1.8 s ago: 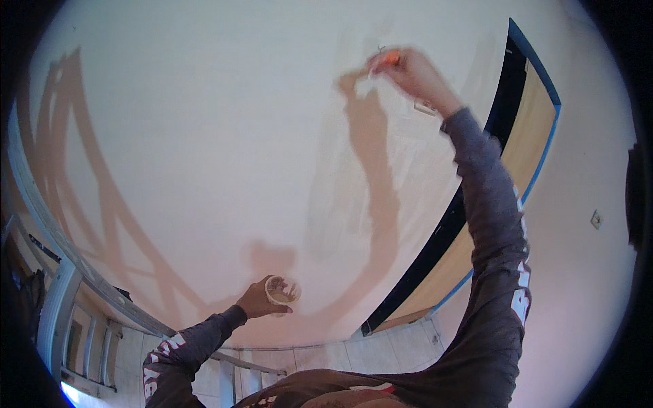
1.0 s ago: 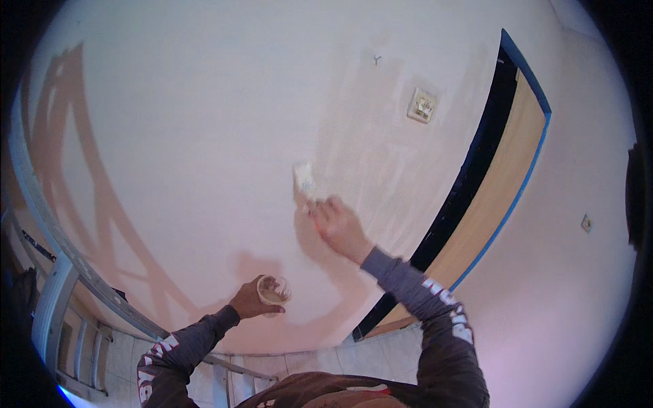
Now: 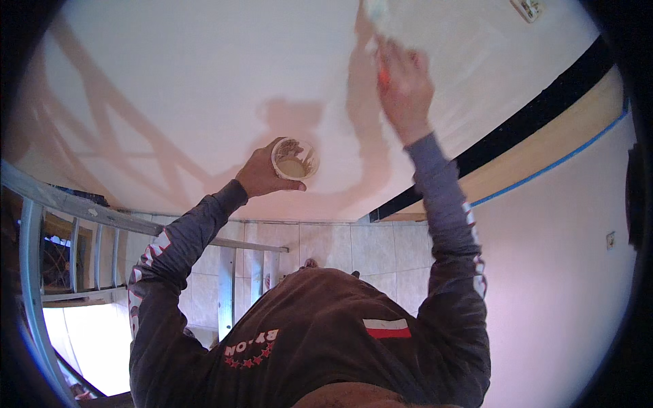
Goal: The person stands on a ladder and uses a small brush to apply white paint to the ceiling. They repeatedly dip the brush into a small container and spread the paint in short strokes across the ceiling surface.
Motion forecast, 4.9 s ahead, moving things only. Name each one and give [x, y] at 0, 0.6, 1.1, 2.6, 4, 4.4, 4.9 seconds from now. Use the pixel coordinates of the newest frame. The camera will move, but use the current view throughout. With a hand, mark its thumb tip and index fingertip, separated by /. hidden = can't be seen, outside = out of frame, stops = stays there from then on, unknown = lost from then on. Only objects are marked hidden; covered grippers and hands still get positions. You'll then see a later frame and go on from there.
small paintbrush with orange handle tip: [380, 36] [359, 75] [348, 86] [353, 146] [325, 161] [333, 167] [330, 179]
small plastic paint cup: [295, 160] [294, 157] [302, 159] [294, 159] [303, 170] [295, 165] [296, 167]
left hand: [304, 189]/[296, 144] [303, 186]/[294, 141] [309, 189]/[300, 144] [304, 187]/[294, 143] [308, 203]/[302, 156] [305, 193]/[294, 149] [308, 197]/[299, 152]
right hand: [380, 64]/[379, 41] [364, 83]/[363, 72] [356, 120]/[355, 100] [366, 150]/[363, 144] [329, 154]/[331, 158] [344, 163]/[340, 163] [336, 180]/[336, 177]

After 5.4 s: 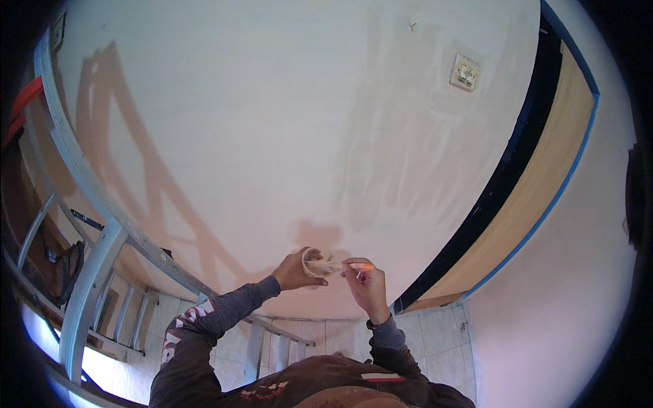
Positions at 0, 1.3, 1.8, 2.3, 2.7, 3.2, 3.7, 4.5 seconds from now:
small paintbrush with orange handle tip: [340, 267] [336, 274] [336, 276] [338, 278] [340, 277] [343, 278] [347, 279] [348, 263]
right hand: [346, 267]/[345, 266] [341, 276]/[340, 270] [341, 280]/[340, 274] [342, 282]/[341, 275] [344, 280]/[343, 274] [347, 279]/[347, 274] [352, 280]/[351, 275] [364, 257]/[355, 262]

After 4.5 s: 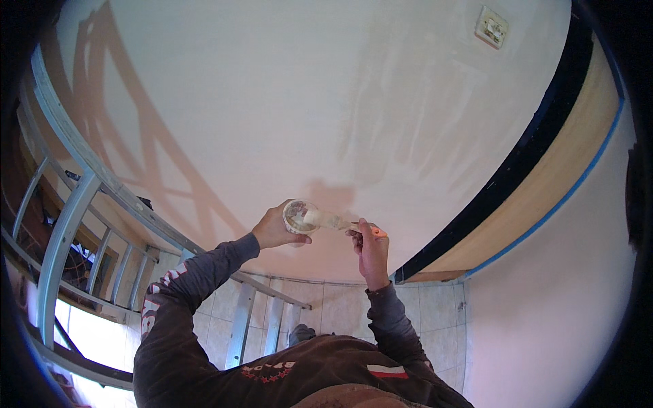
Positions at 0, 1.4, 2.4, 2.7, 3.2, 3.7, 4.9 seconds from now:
small paintbrush with orange handle tip: [345, 224] [340, 219] [382, 85] [378, 21] [381, 8] outside hidden
right hand: [364, 219]/[354, 224] [357, 214]/[350, 222] [395, 77]/[391, 86] [388, 10]/[384, 14] outside outside unknown

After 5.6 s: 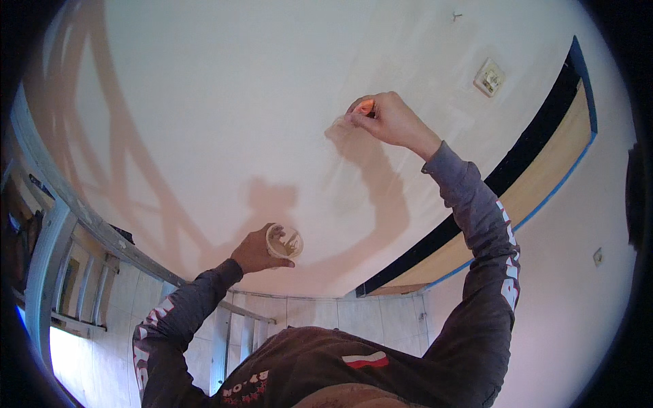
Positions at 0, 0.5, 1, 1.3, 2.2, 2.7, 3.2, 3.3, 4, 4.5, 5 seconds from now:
small paintbrush with orange handle tip: [351, 116] [343, 134] [335, 152] [330, 162] [361, 141] [378, 130] [368, 114] [365, 111] [350, 88] [393, 63] [439, 41]
right hand: [352, 115]/[357, 119] outside [400, 29]/[395, 33] [334, 163]/[337, 162] unknown

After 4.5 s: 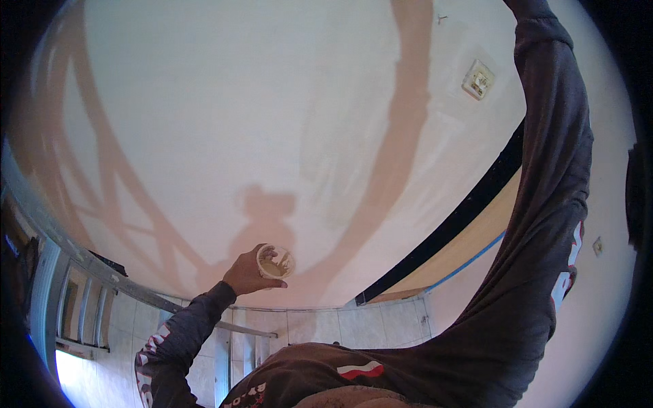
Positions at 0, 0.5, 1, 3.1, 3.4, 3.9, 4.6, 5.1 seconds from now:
small paintbrush with orange handle tip: [377, 74] [424, 47] [468, 26] hidden [287, 183] [302, 113] [299, 140] [297, 219]
right hand: outside outside [469, 30]/[468, 20] unknown

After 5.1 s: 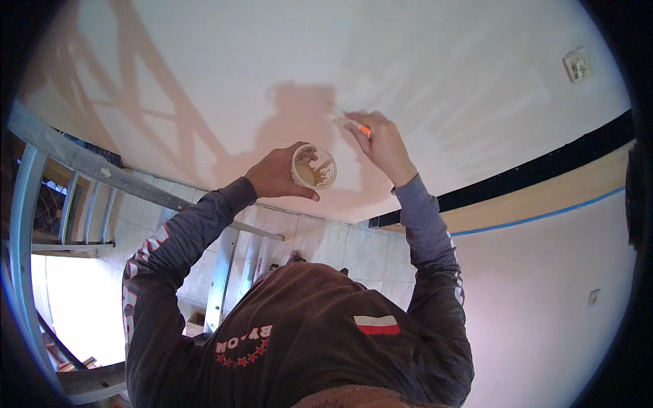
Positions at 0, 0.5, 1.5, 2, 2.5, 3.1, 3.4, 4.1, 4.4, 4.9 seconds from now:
small paintbrush with orange handle tip: [348, 119] [377, 101] [320, 160] [347, 156] [346, 166] [335, 162] [351, 166] stops
small plastic paint cup: [314, 167] [312, 161] [312, 176] [312, 170] [312, 171] [313, 171] [311, 168] [304, 157] [302, 153] [299, 148]
left hand: [317, 199]/[313, 149] [317, 194]/[311, 143] [316, 206]/[317, 152] [313, 203]/[313, 148] [312, 204]/[314, 148] [315, 203]/[314, 150] [314, 201]/[313, 147] [316, 186]/[305, 140] [314, 181]/[302, 136] [313, 177]/[299, 132]
right hand: [351, 128]/[351, 115] [388, 105]/[385, 97] [314, 161]/[326, 165] [358, 143]/[353, 150] [354, 153]/[347, 159] [336, 154]/[337, 160] [371, 154]/[360, 160] [378, 159]/[366, 161] [367, 166]/[360, 165] [370, 162]/[364, 159]

